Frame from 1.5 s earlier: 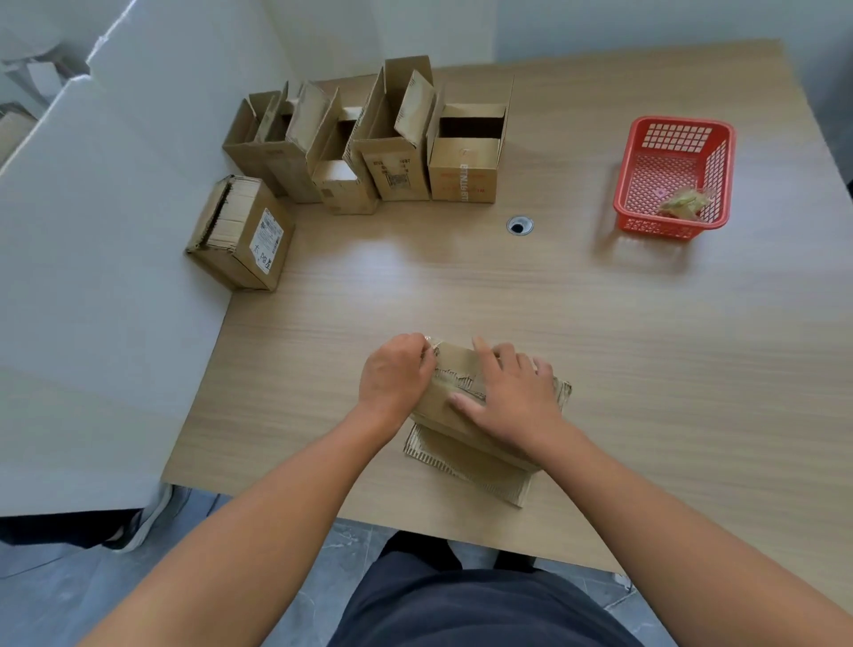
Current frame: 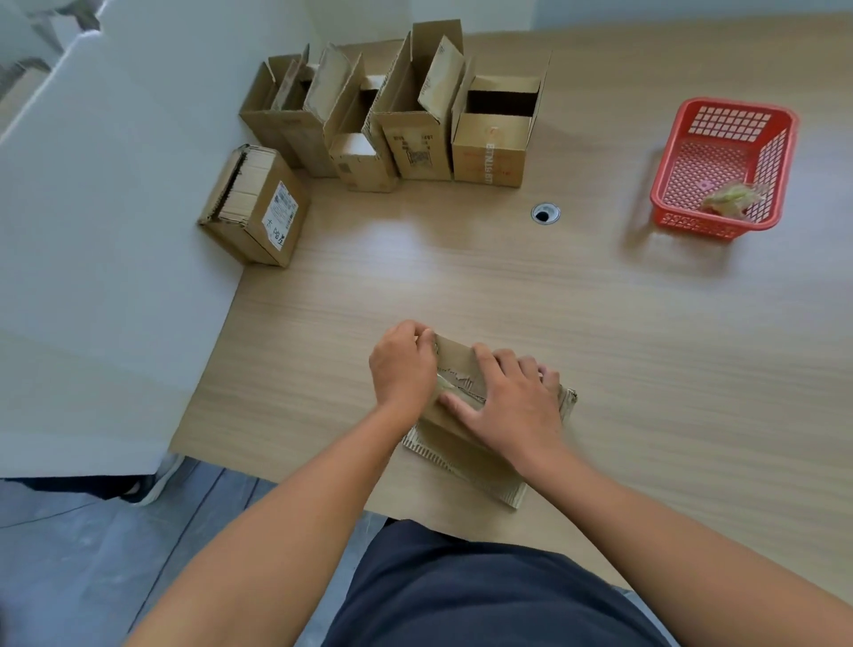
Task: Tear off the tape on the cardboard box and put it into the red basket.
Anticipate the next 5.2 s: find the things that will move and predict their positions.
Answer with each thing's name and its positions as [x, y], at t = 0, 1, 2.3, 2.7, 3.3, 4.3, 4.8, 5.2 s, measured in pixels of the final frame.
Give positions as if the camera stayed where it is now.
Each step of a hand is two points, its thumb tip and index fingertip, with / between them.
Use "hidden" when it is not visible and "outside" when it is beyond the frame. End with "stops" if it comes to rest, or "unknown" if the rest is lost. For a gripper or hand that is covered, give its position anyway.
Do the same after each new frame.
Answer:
worn cardboard box with white shipping label: [482, 420] [468, 425] [453, 430] [455, 429] [454, 439] [457, 449] stops
crumpled strip of packing tape: hidden [411, 367] [383, 415] [376, 440] [369, 454] [424, 421] [438, 407] [446, 421]
left hand: [422, 330]/[426, 340] [402, 370]/[411, 344] [396, 431]/[375, 405] [390, 447]/[371, 447] [388, 456]/[381, 447] [426, 441]/[437, 417] [433, 422]/[446, 394] [430, 425]/[443, 399]
right hand: [445, 392]/[478, 347] [443, 394]/[461, 345] [424, 425]/[454, 362] [424, 422]/[457, 360] [429, 440]/[456, 371] [470, 457]/[496, 386] [475, 458]/[493, 398] [475, 449]/[479, 396]

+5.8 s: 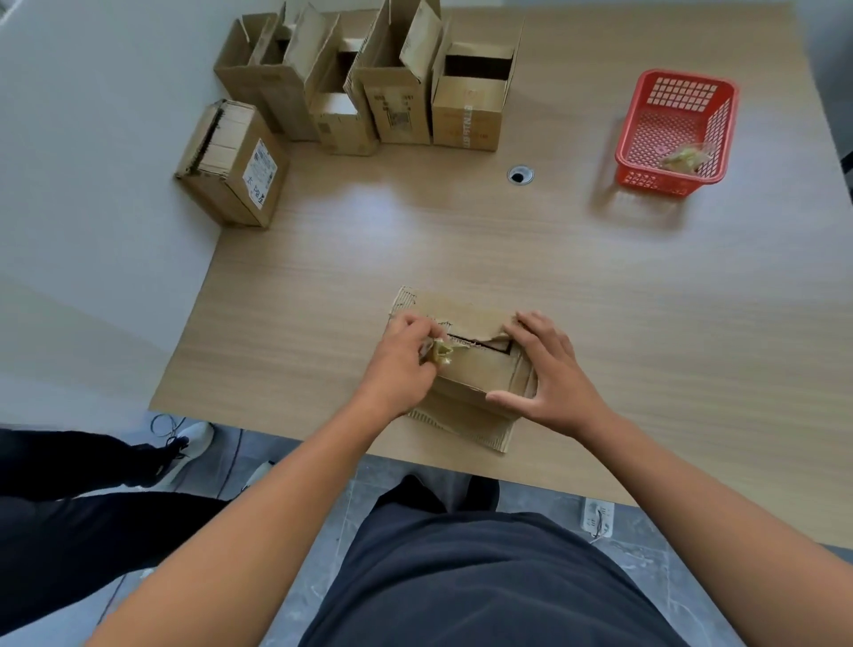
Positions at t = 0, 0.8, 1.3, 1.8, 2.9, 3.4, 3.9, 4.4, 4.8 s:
worn cardboard box with white shipping label: [464, 370] [461, 361] [447, 364] [444, 344] [435, 376] [465, 370] [559, 303] [773, 228] [793, 205]
crumpled strip of packing tape: [439, 351] [479, 373] [463, 374] [455, 333] [414, 329] [450, 328] [519, 207] [672, 142] [692, 138]
left hand: [430, 364]/[447, 346] [481, 379]/[489, 342] [481, 383]/[478, 368] [471, 343]/[453, 325] [397, 344]/[399, 319] [420, 327]/[452, 300] [519, 222]/[502, 206] [692, 136]/[679, 116] [702, 138]/[698, 127]
right hand: [490, 391]/[506, 322] [495, 403]/[524, 318] [489, 418]/[519, 324] [461, 373]/[524, 286] [409, 396]/[445, 311] [427, 373]/[467, 294] [529, 314]/[566, 234] [749, 207]/[805, 163] [759, 210]/[818, 168]

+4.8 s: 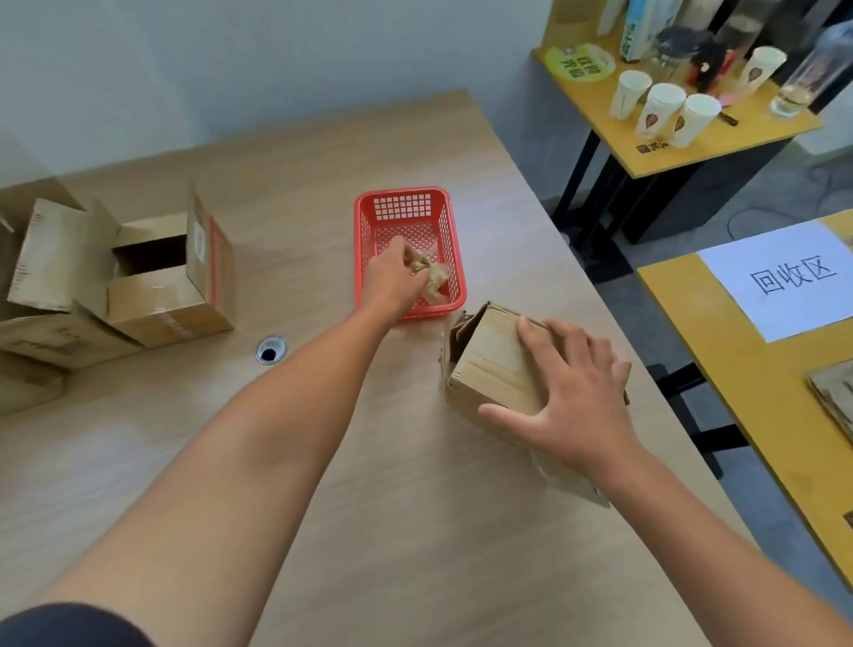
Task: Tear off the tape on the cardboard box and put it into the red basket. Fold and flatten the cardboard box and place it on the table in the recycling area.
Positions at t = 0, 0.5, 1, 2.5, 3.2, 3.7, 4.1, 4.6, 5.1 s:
worn cardboard box with white shipping label: [513, 380] [509, 376] [342, 556] outside outside outside outside outside outside
left hand: [425, 273]/[415, 265] [434, 269]/[421, 251] [264, 501]/[257, 477] outside outside outside outside outside outside
right hand: [483, 406]/[521, 322] [478, 412]/[520, 329] outside/[403, 470] outside outside outside outside outside outside

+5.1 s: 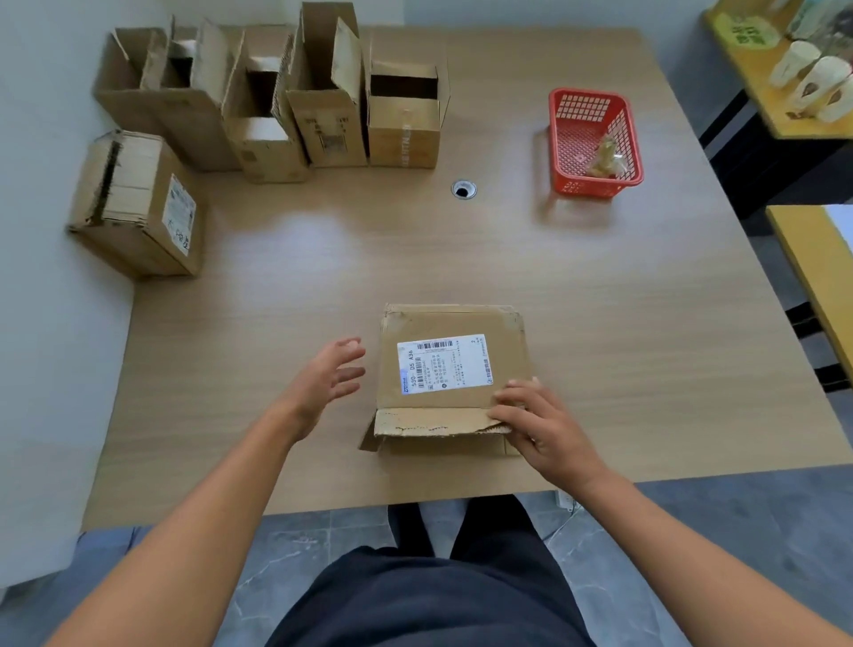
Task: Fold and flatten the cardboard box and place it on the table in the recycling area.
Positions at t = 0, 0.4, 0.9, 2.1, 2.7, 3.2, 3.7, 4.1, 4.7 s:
worn cardboard box with white shipping label: [448, 374] [454, 361] [457, 372] [413, 380] [404, 380] [417, 379] [420, 378] [419, 379] [578, 343]
left hand: [361, 350]/[364, 344] [408, 335]/[401, 303] [396, 350]/[399, 326] [348, 346]/[340, 339] [327, 347]/[321, 339] [357, 349]/[319, 325] [398, 384]/[372, 339] [378, 400]/[320, 373] [499, 334]/[478, 324]
right hand: [509, 428]/[494, 412] [518, 390]/[519, 364] [514, 357]/[465, 308] [478, 431]/[495, 369] [512, 441]/[484, 415] [463, 379]/[500, 335] [444, 385]/[456, 339] [459, 390]/[495, 345] [653, 368]/[674, 354]

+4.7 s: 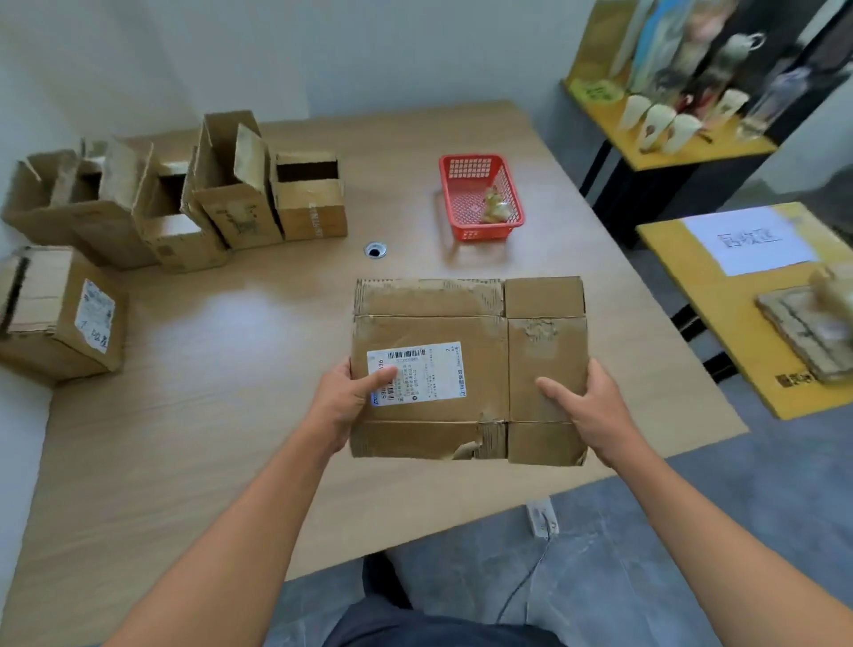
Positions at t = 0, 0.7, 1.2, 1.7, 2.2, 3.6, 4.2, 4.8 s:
worn cardboard box with white shipping label: [469, 371] outside outside outside outside outside outside hidden
left hand: [398, 375]/[387, 369] outside outside outside outside outside/[821, 302] [799, 469]/[754, 471] outside
right hand: [537, 381]/[555, 365] outside outside outside outside outside [839, 425]/[789, 391] [673, 615]/[614, 574]

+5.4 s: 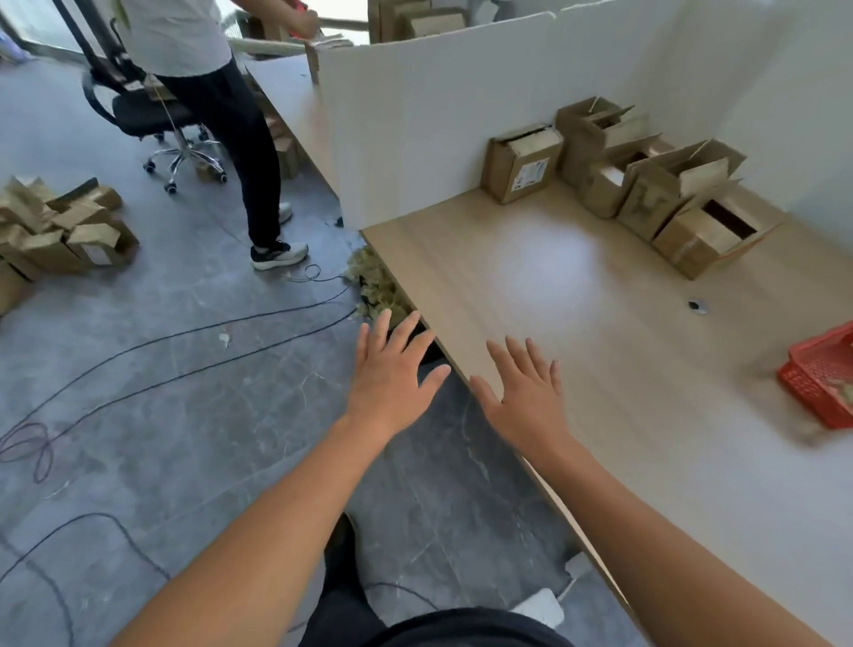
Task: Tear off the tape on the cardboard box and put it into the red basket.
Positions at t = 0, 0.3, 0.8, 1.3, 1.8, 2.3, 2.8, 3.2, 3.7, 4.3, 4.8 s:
small narrow cardboard box with label: [521, 163] [521, 163] [521, 163] [521, 163] [528, 159] [523, 185] [551, 276] [566, 292] [571, 288] [556, 312] [545, 319]
left hand: [443, 361]/[429, 324] [427, 269]/[421, 239] [493, 200]/[488, 180] [522, 141]/[514, 127] [525, 152]/[521, 140] [515, 170]/[513, 150] [521, 230]/[540, 239] [544, 250]/[563, 247] [554, 198]/[568, 240] [567, 267]/[580, 245] [552, 265]/[553, 260]
right hand: [478, 374]/[492, 339] [461, 292]/[486, 267] [526, 223]/[550, 215] [551, 167]/[571, 162] [539, 160]/[555, 162] [526, 162]/[537, 156] [549, 254]/[586, 275] [592, 285]/[591, 278] [581, 323]/[584, 295] [593, 284]/[607, 279] [552, 276]/[591, 267]

